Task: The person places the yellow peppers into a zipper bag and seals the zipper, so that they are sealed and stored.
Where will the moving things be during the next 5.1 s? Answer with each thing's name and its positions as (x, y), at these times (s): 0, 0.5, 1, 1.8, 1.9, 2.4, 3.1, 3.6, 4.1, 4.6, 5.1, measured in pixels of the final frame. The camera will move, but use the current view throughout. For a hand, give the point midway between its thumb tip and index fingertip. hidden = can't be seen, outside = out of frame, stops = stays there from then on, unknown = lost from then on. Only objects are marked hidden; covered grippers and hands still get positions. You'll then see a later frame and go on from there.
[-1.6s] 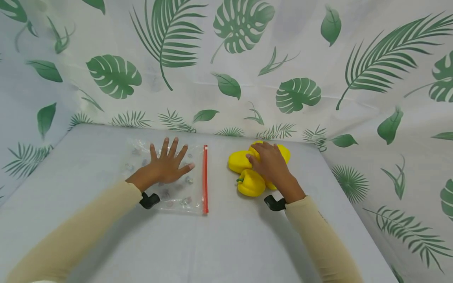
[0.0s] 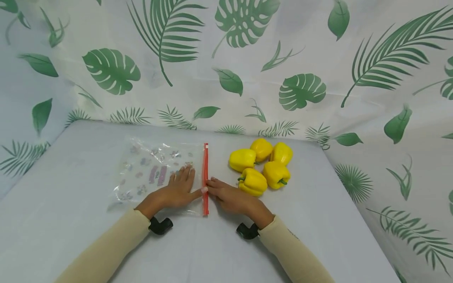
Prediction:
clear zipper bag with red seal: (164, 175) (161, 174) (162, 171) (170, 163) (171, 162) (176, 162) (181, 161) (191, 161) (193, 160) stops
left hand: (207, 178) (201, 176) (202, 172) (191, 162) (190, 161) (195, 164) (191, 162) (197, 165) (193, 160) (192, 155) (194, 153)
right hand: (215, 191) (217, 192) (217, 192) (216, 194) (216, 195) (219, 195) (238, 172) (260, 173) (257, 178) stops

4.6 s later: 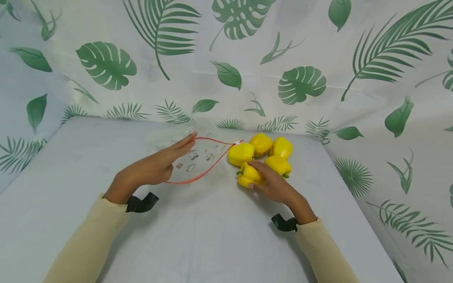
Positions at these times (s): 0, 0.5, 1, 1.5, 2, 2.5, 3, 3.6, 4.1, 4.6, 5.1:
clear zipper bag with red seal: (191, 153) (192, 152) (194, 151) (197, 154) (199, 158) (196, 157) stops
yellow bell pepper: (250, 175) (249, 176) (244, 163) (224, 168) (224, 171) (223, 171) (221, 171) (197, 163) (180, 139) stops
left hand: (190, 151) (192, 148) (197, 146) (205, 155) (205, 154) (203, 154) (204, 157) (200, 152) (193, 145) stops
right hand: (256, 173) (256, 174) (254, 168) (234, 170) (231, 172) (229, 172) (229, 171) (228, 168) (233, 161) (255, 146) (251, 149)

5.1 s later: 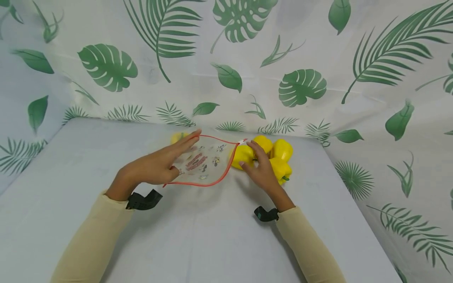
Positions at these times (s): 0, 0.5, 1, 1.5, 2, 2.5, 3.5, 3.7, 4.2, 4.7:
yellow bell pepper: (242, 157) (241, 158) (238, 160) (244, 152) (256, 142) (262, 137) (226, 162) (217, 168) (212, 171) (215, 167)
right hand: (251, 152) (253, 155) (251, 156) (257, 148) (272, 140) (280, 136) (246, 158) (237, 165) (227, 168) (228, 165)

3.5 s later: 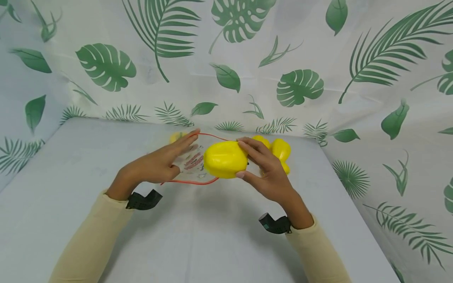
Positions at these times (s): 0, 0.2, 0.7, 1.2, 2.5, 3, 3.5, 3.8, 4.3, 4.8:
yellow bell pepper: (225, 160) (215, 165) (209, 169) (212, 165) (194, 158) stops
right hand: (245, 157) (235, 164) (226, 167) (227, 164) (231, 168) (254, 150) (260, 150) (272, 153) (287, 159) (296, 163)

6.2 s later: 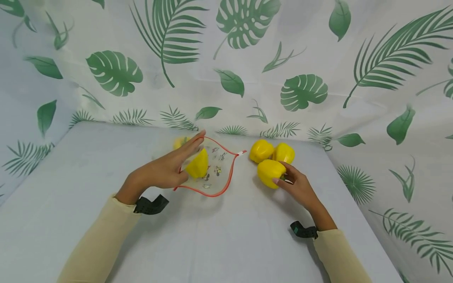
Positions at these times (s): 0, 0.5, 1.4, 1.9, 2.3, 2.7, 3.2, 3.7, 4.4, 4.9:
yellow bell pepper: (270, 174) (261, 170) (242, 177) (216, 178) (212, 173) (218, 171) (220, 172) (216, 169) (204, 183) (203, 187)
right hand: (283, 169) (275, 167) (257, 171) (232, 173) (227, 170) (229, 169) (230, 169) (232, 166) (231, 170) (246, 163)

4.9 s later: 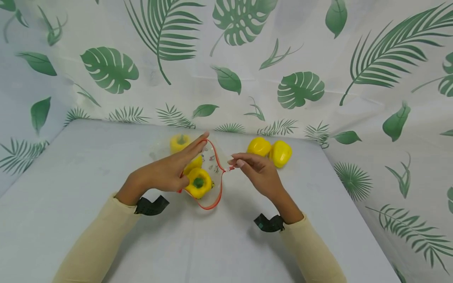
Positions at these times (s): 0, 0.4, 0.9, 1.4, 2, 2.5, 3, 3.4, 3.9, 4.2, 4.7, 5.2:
yellow bell pepper: (198, 182) (199, 183) (198, 183) (199, 183) (198, 183) (199, 183) (199, 183) (198, 183) (199, 183) (198, 183) (193, 193) (196, 189)
yellow bell pepper: (259, 147) (259, 147) (256, 149) (254, 151) (250, 154) (247, 158) (246, 158) (247, 153) (241, 158) (225, 171) (208, 182) (209, 174)
right hand: (243, 160) (262, 146) (271, 138) (270, 139) (262, 146) (261, 151) (260, 152) (262, 147) (259, 151) (244, 162) (227, 170) (226, 165)

